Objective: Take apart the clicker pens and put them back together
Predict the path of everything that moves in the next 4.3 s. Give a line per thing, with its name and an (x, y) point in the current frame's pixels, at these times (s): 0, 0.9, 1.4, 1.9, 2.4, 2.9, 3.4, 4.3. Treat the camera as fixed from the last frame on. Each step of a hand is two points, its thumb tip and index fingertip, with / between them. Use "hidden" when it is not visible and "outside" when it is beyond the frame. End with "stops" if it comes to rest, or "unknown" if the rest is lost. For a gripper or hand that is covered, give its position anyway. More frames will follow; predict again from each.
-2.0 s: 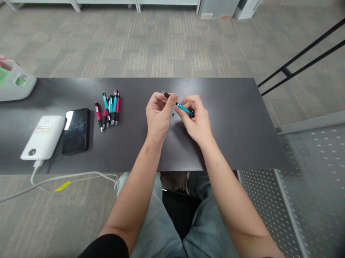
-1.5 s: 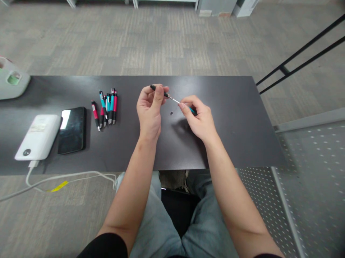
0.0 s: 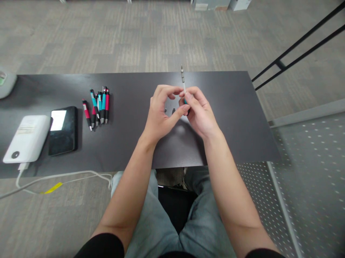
teal clicker pen: (186, 102) (181, 102) (182, 103) (182, 103) (164, 94) (162, 94) (166, 97) (173, 106)
black pen grip section: (174, 112) (174, 112) (174, 112) (174, 112) (174, 112) (175, 114) (187, 102) (207, 88)
left hand: (191, 104)/(183, 94) (191, 104)/(183, 100) (191, 104)/(184, 101) (192, 104)/(183, 101) (171, 90)/(163, 87) (169, 93)/(161, 93) (173, 99)/(166, 96) (182, 109)/(177, 105)
right hand: (181, 90)/(178, 96) (184, 94)/(190, 94) (182, 102)/(190, 99) (182, 100)/(185, 103) (172, 110)/(177, 106) (175, 118)/(178, 120) (181, 106)/(192, 105) (207, 82)/(205, 81)

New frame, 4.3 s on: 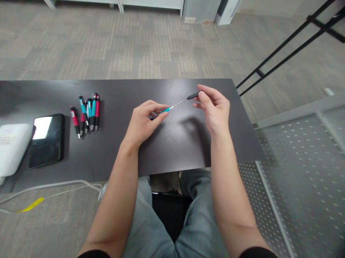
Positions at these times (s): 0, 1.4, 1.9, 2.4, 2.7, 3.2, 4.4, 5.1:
black pen grip section: (194, 95) (199, 96) (193, 104) (195, 103) (195, 104) (181, 109) (179, 112) (180, 108)
right hand: (195, 89)/(193, 88) (193, 97)/(197, 96) (184, 109)/(189, 97) (186, 108)/(192, 97) (185, 108)/(192, 98) (172, 116)/(181, 106) (177, 105)/(188, 116) (178, 102)/(190, 112)

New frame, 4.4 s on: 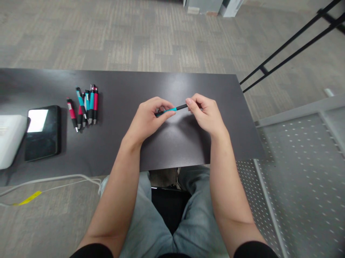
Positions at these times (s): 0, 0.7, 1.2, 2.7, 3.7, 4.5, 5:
teal clicker pen: (169, 110) (169, 107) (167, 106) (150, 98) (161, 106) stops
black pen grip section: (182, 107) (183, 103) (181, 103) (161, 90) (174, 104) stops
small metal pen tip cone: hidden hidden hidden (161, 111) (181, 102) (183, 105) hidden
left hand: (180, 111)/(173, 112) (177, 107)/(173, 110) (173, 108)/(171, 110) (153, 99)/(151, 100) (167, 106)/(165, 108) stops
right hand: (181, 100)/(191, 111) (182, 96)/(193, 108) (180, 94)/(191, 109) (161, 111)/(162, 112) (175, 102)/(183, 104) (178, 96)/(187, 112) (174, 99)/(184, 111)

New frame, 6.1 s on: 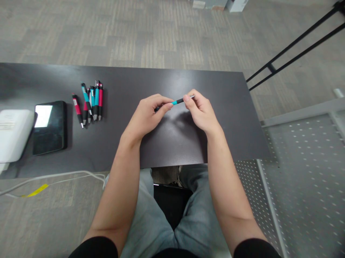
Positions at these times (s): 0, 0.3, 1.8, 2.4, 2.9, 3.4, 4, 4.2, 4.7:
teal clicker pen: (171, 104) (174, 107) (169, 99) (176, 97) (203, 93) (211, 98) (240, 90) (245, 85) (239, 87)
black pen grip section: (182, 100) (182, 103) (179, 93) (164, 99) (192, 107) (201, 111) (234, 101) (244, 95) (241, 96)
small metal pen tip cone: (192, 96) (192, 99) (187, 88) (155, 101) (187, 114) (197, 119) (230, 107) (245, 101) (242, 101)
left hand: (176, 104)/(173, 109) (178, 107)/(172, 116) (177, 98)/(170, 103) (186, 99)/(174, 101) (179, 117)/(171, 97) (175, 106)/(171, 101) (173, 106)/(172, 105) stops
right hand: (180, 94)/(188, 106) (177, 97)/(187, 108) (181, 89)/(188, 104) (176, 92)/(183, 95) (203, 77)/(214, 77) (213, 77)/(216, 79) (239, 69)/(248, 73) (240, 75)/(245, 77) (244, 73)/(244, 82)

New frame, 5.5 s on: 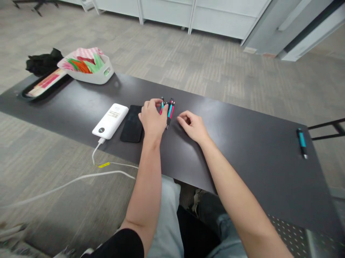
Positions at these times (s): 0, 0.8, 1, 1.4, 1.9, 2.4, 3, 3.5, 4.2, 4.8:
teal clicker pen: (163, 105) (199, 106) (215, 111) (264, 136) (255, 139) (242, 142) (245, 136) (242, 139) (245, 140) (250, 150)
black pen grip section: hidden hidden hidden (249, 140) (243, 135) (236, 133) (234, 129) (232, 128) (233, 132) (240, 132)
small metal pen tip cone: hidden hidden hidden (243, 143) (241, 134) hidden hidden (235, 126) (209, 131) hidden
left hand: (167, 107)/(164, 104) (194, 113)/(188, 115) (215, 119)/(203, 121) (253, 146)/(235, 137) (250, 137)/(233, 131) (235, 117)/(228, 122) (235, 116)/(224, 122) (233, 115)/(220, 121) (205, 133)/(204, 130) (244, 128)/(237, 127)
right hand: (173, 116)/(179, 120) (196, 98)/(202, 90) (212, 102)/(218, 93) (266, 129)/(273, 125) (253, 135)/(254, 137) (237, 136)/(226, 148) (238, 135)/(231, 136) (230, 136)/(231, 134) (237, 134)/(231, 138) (243, 137)/(229, 148)

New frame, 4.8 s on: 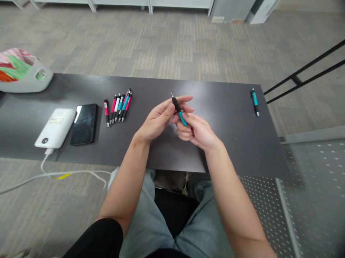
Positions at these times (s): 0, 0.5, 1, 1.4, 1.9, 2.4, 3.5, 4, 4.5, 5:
teal clicker pen: (183, 120) (179, 106) (184, 111) (184, 111) (183, 109) (184, 112) (204, 112) (202, 112) (199, 114) (195, 115)
black pen grip section: (176, 105) (171, 98) (172, 99) (174, 100) (172, 101) (172, 101) hidden (170, 116) stops
left hand: (180, 99)/(182, 100) (179, 91)/(175, 99) (179, 92)/(173, 99) (180, 98)/(175, 101) (180, 93)/(173, 101) (180, 92)/(171, 101) (177, 112)/(173, 110) (175, 127)/(172, 107) (174, 124)/(172, 110) (178, 109)/(176, 110)
right hand: (175, 108)/(176, 124) (172, 107)/(169, 110) (171, 108)/(175, 108) (172, 108)/(179, 110) (171, 107)/(177, 111) (173, 109)/(178, 112) (192, 108)/(194, 111) (191, 109)/(194, 113) (188, 112)/(191, 115) (184, 114)/(187, 117)

